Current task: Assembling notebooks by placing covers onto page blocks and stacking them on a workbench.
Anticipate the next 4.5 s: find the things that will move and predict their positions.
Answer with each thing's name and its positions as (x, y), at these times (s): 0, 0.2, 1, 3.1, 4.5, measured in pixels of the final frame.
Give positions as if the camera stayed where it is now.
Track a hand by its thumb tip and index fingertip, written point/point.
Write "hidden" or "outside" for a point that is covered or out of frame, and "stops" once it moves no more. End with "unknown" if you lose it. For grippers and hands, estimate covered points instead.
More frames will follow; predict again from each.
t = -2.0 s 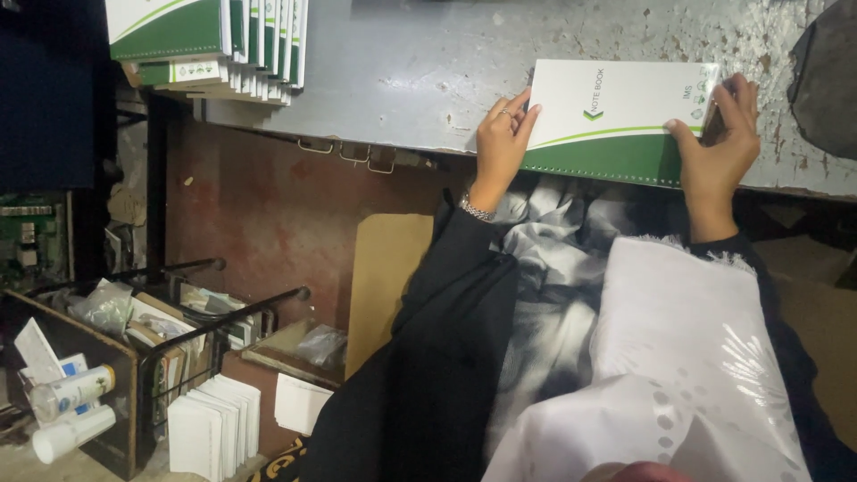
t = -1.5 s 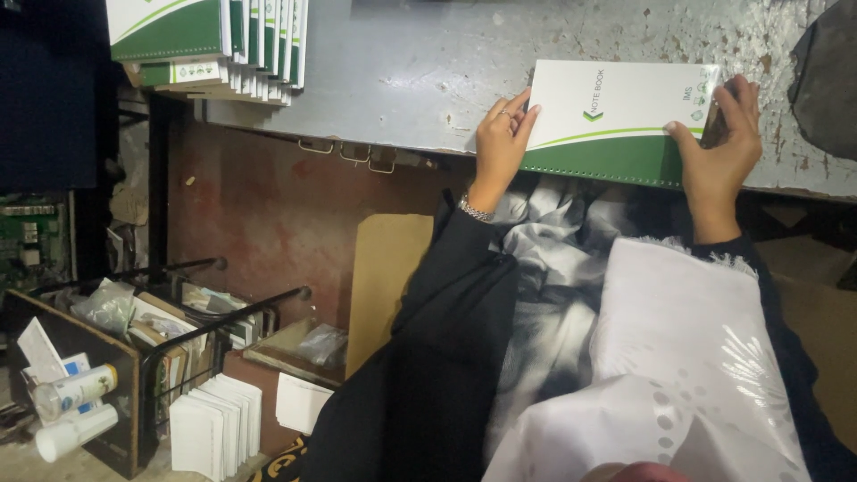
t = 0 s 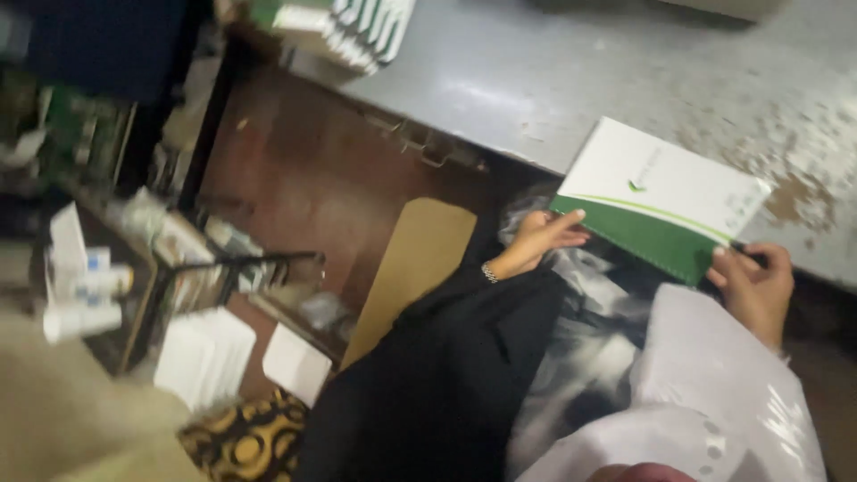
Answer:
green and white notebook: (659, 199) (642, 199) (523, 176) outside outside
green and white punched front cover: hidden hidden hidden outside (472, 98)
left hand: (583, 212)/(578, 225) (567, 218)/(565, 227) (451, 166)/(456, 155) (281, 110)/(295, 100) (442, 147)/(430, 131)
right hand: (722, 252)/(749, 250) (698, 250)/(735, 244) (563, 181)/(546, 171) outside outside

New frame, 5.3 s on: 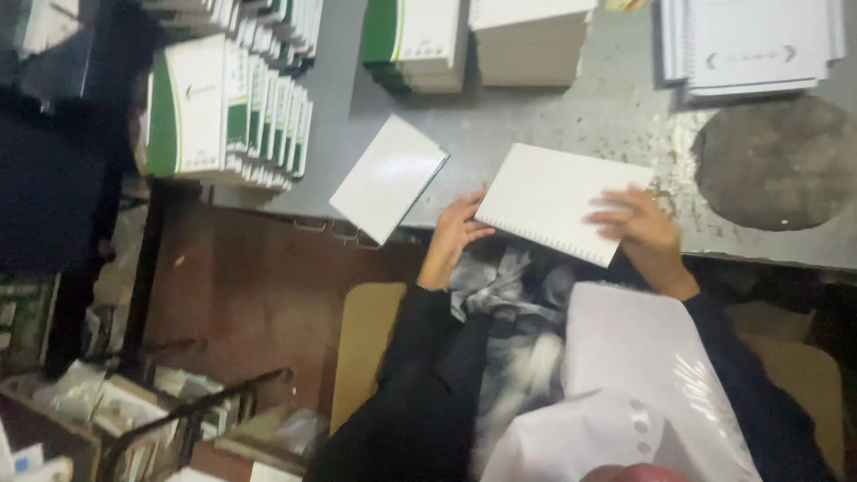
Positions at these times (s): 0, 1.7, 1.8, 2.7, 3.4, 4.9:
plain white punched back cover: (564, 202) (518, 248) stops
white printed page block: (758, 40) hidden hidden (560, 186) (549, 213) (558, 207)
left hand: (465, 200)/(478, 194) (485, 204)/(473, 194) (477, 193)/(473, 179) (494, 190)/(490, 169) (495, 200)/(494, 175) (495, 202)/(495, 186)

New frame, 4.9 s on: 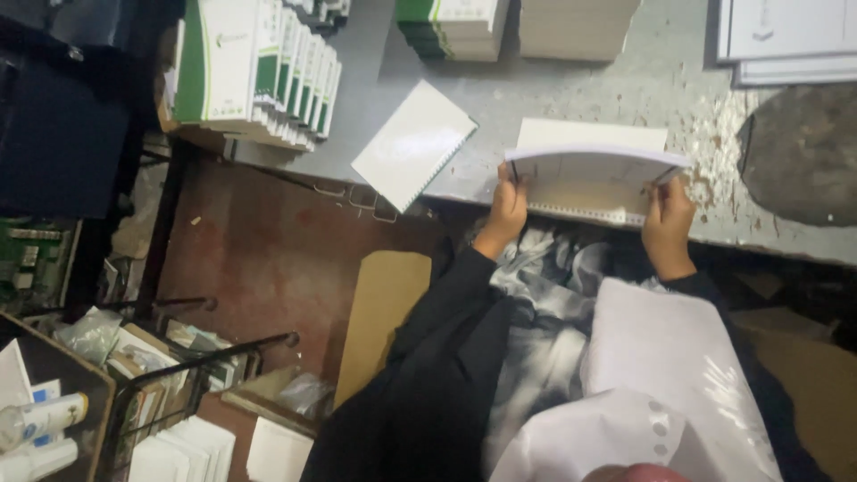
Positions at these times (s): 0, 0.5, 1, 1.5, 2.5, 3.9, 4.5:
white printed page block: (592, 182) (590, 188) (591, 159) (593, 168) stops
left hand: (524, 176)/(525, 159) (525, 183)/(516, 162) (518, 167)/(512, 144) (530, 168)/(515, 148) (522, 169)/(517, 156) (527, 188)/(516, 159) (527, 211)/(513, 179)
right hand: (659, 190)/(654, 180) (658, 192)/(652, 185) (645, 195)/(661, 177) (641, 193)/(653, 178) (653, 181)/(660, 172) (643, 215)/(662, 174) (640, 225)/(654, 191)

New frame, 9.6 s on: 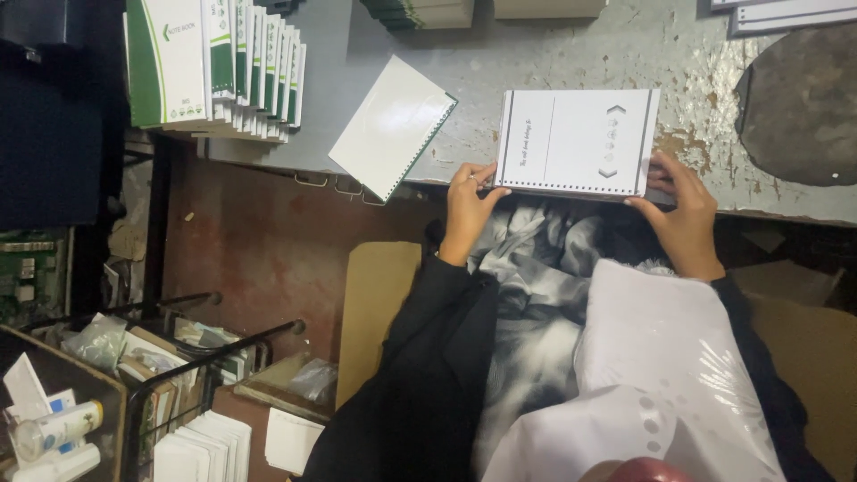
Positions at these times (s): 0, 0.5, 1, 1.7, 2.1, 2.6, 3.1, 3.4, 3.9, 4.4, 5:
green and white punched front cover: (392, 127) (392, 127) (390, 130) (384, 115) (403, 111) (453, 87) (599, 107) (582, 154) (512, 193) (545, 162) (587, 128)
left hand: (508, 190)/(494, 160) (468, 182)/(449, 153) (377, 181)/(370, 185) (369, 185)/(359, 174) (382, 185)/(371, 176) (426, 187)/(416, 185) (563, 245)/(572, 228) (461, 203)/(446, 174) (443, 193)/(436, 182) (456, 170)/(452, 154) (505, 138)/(503, 123)
right hand: (626, 201)/(656, 152) (639, 196)/(674, 148) (734, 186)/(724, 220) (712, 186)/(706, 225) (695, 191)/(702, 202) (683, 184)/(694, 166) (622, 206)/(627, 179) (666, 190)/(667, 165) (584, 206)/(595, 178) (614, 183)/(629, 152) (649, 149)/(660, 117)

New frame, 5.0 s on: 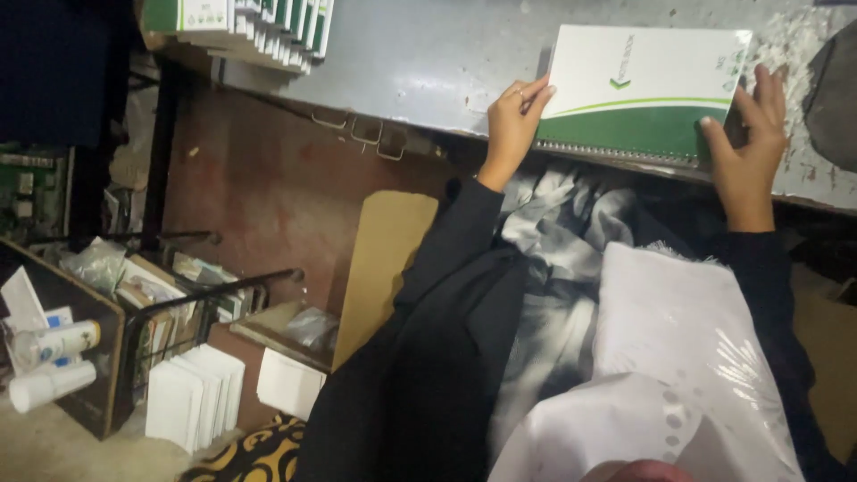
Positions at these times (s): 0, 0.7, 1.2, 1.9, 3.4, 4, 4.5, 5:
green and white punched front cover: (640, 91) (632, 102) (632, 101) (633, 103) (627, 105) (625, 103) (621, 117) (618, 138)
white printed page block: (640, 96) (640, 96) (640, 96) (640, 96) (636, 98) (628, 93) (617, 106) (590, 147)
left hand: (552, 92)/(550, 75) (547, 102)/(545, 86) (545, 104)/(543, 90) (547, 103)/(545, 92) (539, 146)/(539, 160) (519, 152)/(509, 130) (511, 167)/(509, 150) (544, 159)/(548, 160)
right hand: (707, 119)/(727, 85) (697, 125)/(711, 104) (695, 126)/(712, 102) (697, 127)/(718, 100) (619, 171)/(627, 140) (724, 155)/(781, 126) (713, 175)/(776, 151) (699, 195)/(760, 167)

